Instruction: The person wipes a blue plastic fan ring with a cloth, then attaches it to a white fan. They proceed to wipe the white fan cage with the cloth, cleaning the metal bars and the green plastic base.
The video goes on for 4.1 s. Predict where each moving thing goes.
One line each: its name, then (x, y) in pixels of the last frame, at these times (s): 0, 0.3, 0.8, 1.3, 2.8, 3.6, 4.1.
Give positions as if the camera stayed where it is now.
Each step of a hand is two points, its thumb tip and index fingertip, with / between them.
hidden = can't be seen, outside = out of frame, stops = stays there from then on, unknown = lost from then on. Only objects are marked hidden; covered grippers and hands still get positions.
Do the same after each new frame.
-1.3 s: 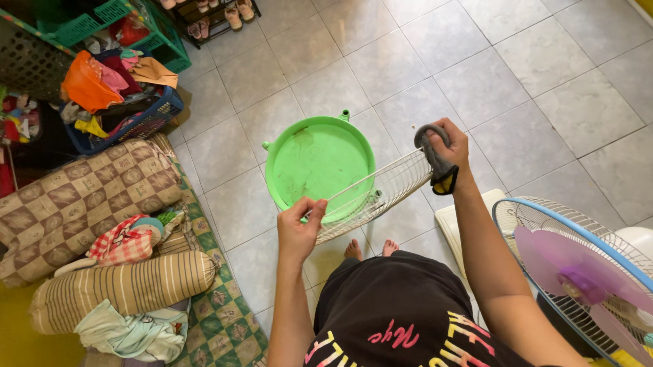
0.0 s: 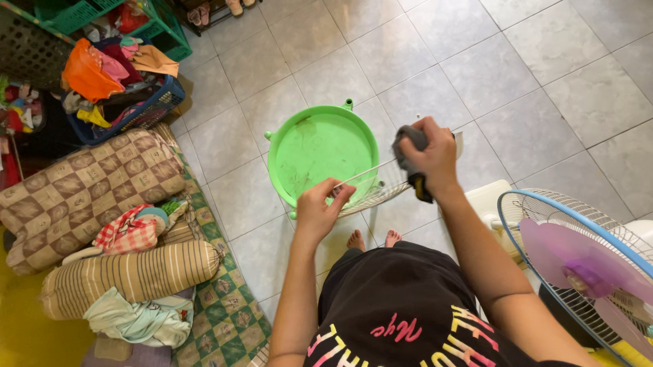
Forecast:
white wire fan cage: (388, 183) (371, 181) (364, 191) (365, 184) (371, 191) (379, 189) (375, 180)
dark gray cloth: (412, 160) (382, 173) (409, 158) (435, 147) (409, 172) (432, 166) (394, 179)
left hand: (350, 189)/(346, 191) (348, 177)/(338, 190) (346, 185)/(335, 197) (335, 185)/(326, 200) (349, 184)/(338, 196) (328, 191)/(324, 203) (355, 188)/(347, 200)
right hand: (404, 140)/(412, 135) (365, 182)/(377, 171) (375, 179)/(385, 172) (395, 162)/(404, 158) (415, 140)/(418, 138) (431, 133)/(434, 141) (392, 157)/(398, 155)

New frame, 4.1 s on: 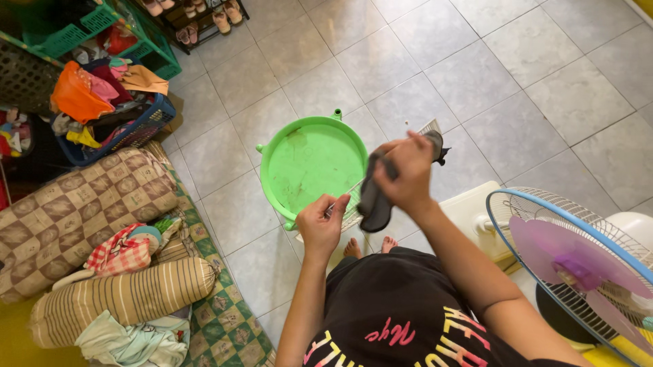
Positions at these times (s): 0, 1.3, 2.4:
white wire fan cage: (365, 188) (369, 188) (368, 143)
dark gray cloth: (384, 186) (386, 170) (371, 197)
left hand: (346, 197)/(339, 208) (330, 206)/(336, 216) (295, 192)/(312, 197)
right hand: (381, 165)/(387, 162) (380, 146)/(390, 147) (339, 222)/(340, 191)

